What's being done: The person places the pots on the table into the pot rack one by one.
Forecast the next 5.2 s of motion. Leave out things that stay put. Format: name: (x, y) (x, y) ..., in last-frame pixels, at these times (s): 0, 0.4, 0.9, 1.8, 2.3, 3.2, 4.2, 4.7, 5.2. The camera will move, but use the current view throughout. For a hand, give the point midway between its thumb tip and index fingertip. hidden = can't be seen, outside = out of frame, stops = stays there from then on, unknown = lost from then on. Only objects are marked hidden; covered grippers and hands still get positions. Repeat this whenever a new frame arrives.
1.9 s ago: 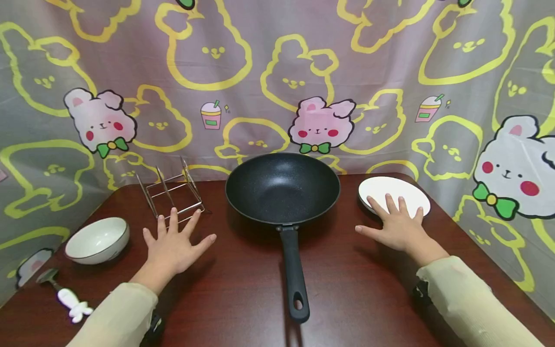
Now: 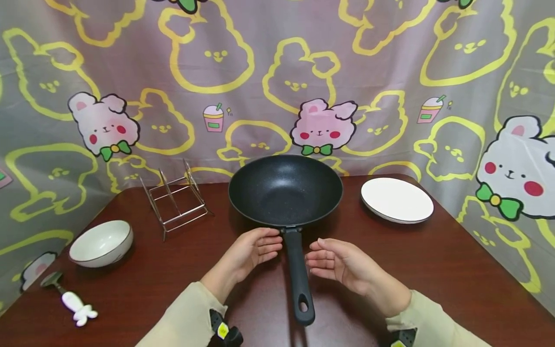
black wok with long handle: (286, 192) (286, 192) (286, 191) (285, 192) (284, 192) (280, 181) (266, 166) (256, 167) (249, 157)
left hand: (274, 233) (290, 235) (296, 232) (296, 233) (297, 235) (293, 230) (286, 217) (281, 221) (275, 217)
right hand: (314, 246) (300, 256) (292, 256) (290, 256) (291, 258) (290, 259) (283, 249) (282, 252) (277, 250)

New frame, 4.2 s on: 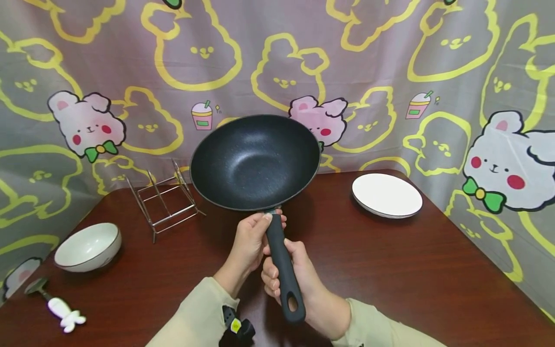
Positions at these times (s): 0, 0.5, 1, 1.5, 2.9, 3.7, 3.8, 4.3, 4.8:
black wok with long handle: (256, 165) (245, 166) (238, 156) (227, 138) (139, 110) (104, 123) (103, 126) (105, 143) (112, 152)
left hand: (276, 216) (271, 220) (266, 217) (263, 207) (214, 207) (185, 206) (184, 207) (179, 213) (178, 219)
right hand: (273, 248) (272, 252) (268, 250) (260, 244) (215, 250) (188, 247) (187, 247) (183, 252) (181, 256)

